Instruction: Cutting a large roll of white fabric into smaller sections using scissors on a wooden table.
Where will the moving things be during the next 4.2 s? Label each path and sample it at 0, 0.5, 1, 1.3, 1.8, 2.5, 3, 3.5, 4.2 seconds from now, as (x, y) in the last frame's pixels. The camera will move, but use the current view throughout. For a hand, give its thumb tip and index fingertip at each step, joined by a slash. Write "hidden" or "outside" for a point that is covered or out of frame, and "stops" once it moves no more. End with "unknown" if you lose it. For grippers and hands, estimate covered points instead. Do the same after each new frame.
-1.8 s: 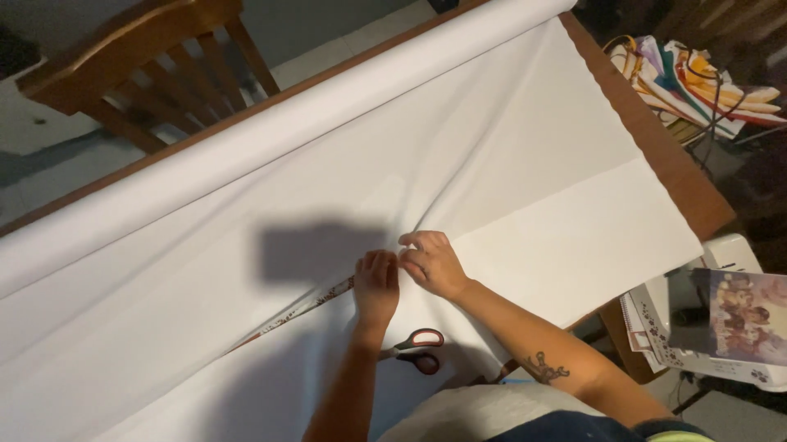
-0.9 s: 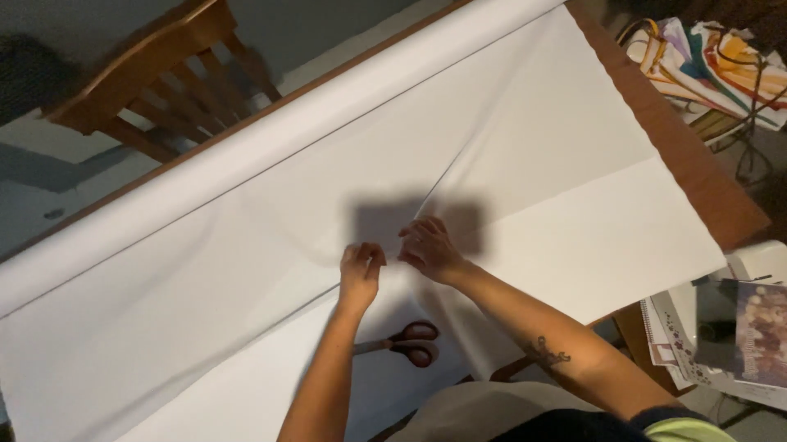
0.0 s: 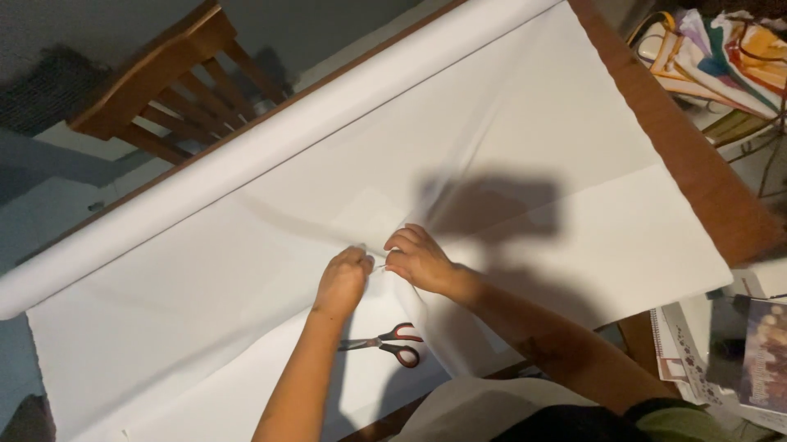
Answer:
left hand: (363, 268)/(369, 267) (373, 261)/(377, 265) (364, 251)/(371, 255) (366, 256)/(374, 260) (359, 264)/(365, 271) (370, 258)/(376, 250) (387, 248)/(377, 266) (371, 250)/(365, 269) (367, 250)/(364, 271)
right hand: (382, 267)/(392, 263) (379, 265)/(389, 261) (408, 240)/(412, 230) (390, 252)/(402, 250) (375, 267)/(379, 253) (387, 246)/(390, 242) (410, 237)/(419, 230) (411, 232)/(424, 229) (385, 248)/(397, 239)

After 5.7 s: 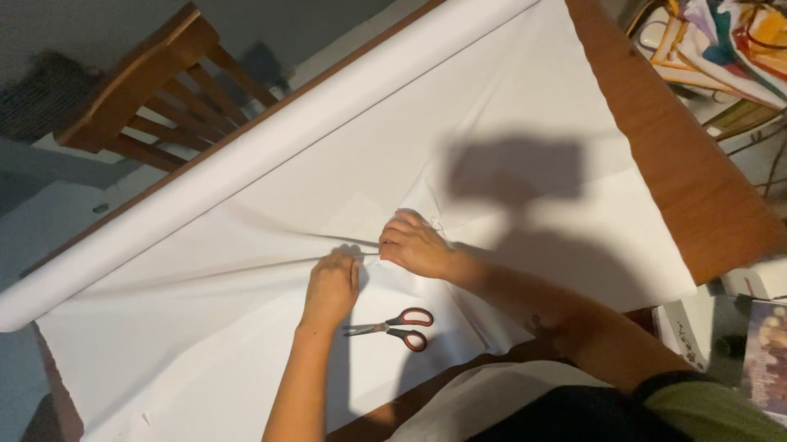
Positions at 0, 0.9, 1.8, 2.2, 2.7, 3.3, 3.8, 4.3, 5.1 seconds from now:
white fabric sheet on a roll: (375, 214) (380, 207) (380, 206) (384, 205) (388, 200) (388, 201) (379, 207) (398, 193) (406, 198)
left hand: (359, 263)/(356, 267) (359, 256)/(363, 253) (378, 263)/(378, 260) (370, 265)/(368, 257) (385, 255)/(371, 274) (373, 255)/(363, 276) (370, 251)/(361, 275) (354, 263)/(343, 289) (345, 265)/(332, 285)
right hand: (377, 256)/(383, 253) (425, 218)/(427, 210) (418, 231)/(420, 226) (397, 246)/(401, 240) (462, 208)/(464, 201) (417, 237)/(417, 221) (382, 249)/(382, 241) (547, 137)/(568, 118) (642, 101)/(634, 122)

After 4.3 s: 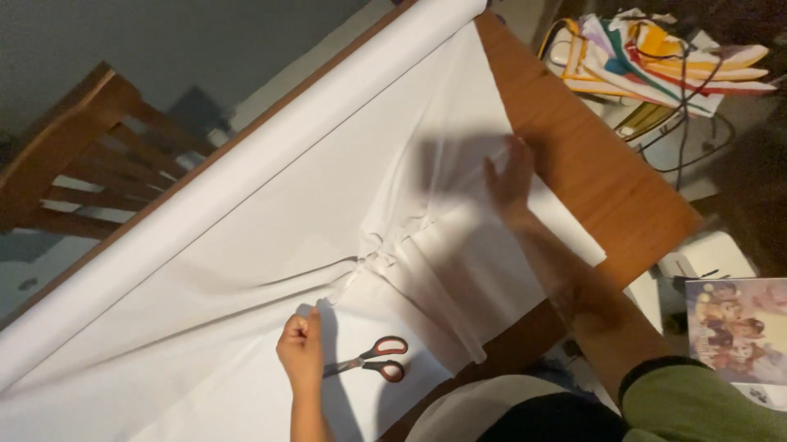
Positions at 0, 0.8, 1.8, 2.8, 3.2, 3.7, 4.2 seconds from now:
white fabric sheet on a roll: (347, 235) (355, 238) (356, 242) (363, 226) (346, 241) (334, 253) (327, 258)
left hand: (312, 312)/(304, 343) (303, 316)/(291, 341) (305, 312)/(294, 336) (293, 311)/(289, 339) (260, 328)/(253, 355) unknown
right hand: (482, 160)/(498, 141) (561, 118)/(558, 135) (566, 113)/(568, 124) (594, 117)/(592, 133) (595, 116)/(597, 124) (585, 105)/(599, 116) (408, 243)/(403, 238)

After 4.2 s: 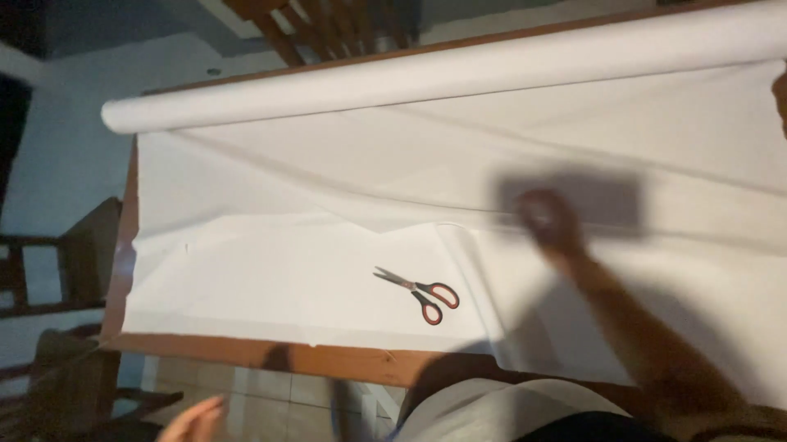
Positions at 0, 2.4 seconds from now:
white fabric sheet on a roll: (449, 184) (404, 195)
left hand: (262, 398)/(267, 385) (169, 388)/(157, 380)
right hand: (527, 218)/(525, 211) (423, 311)/(430, 295)

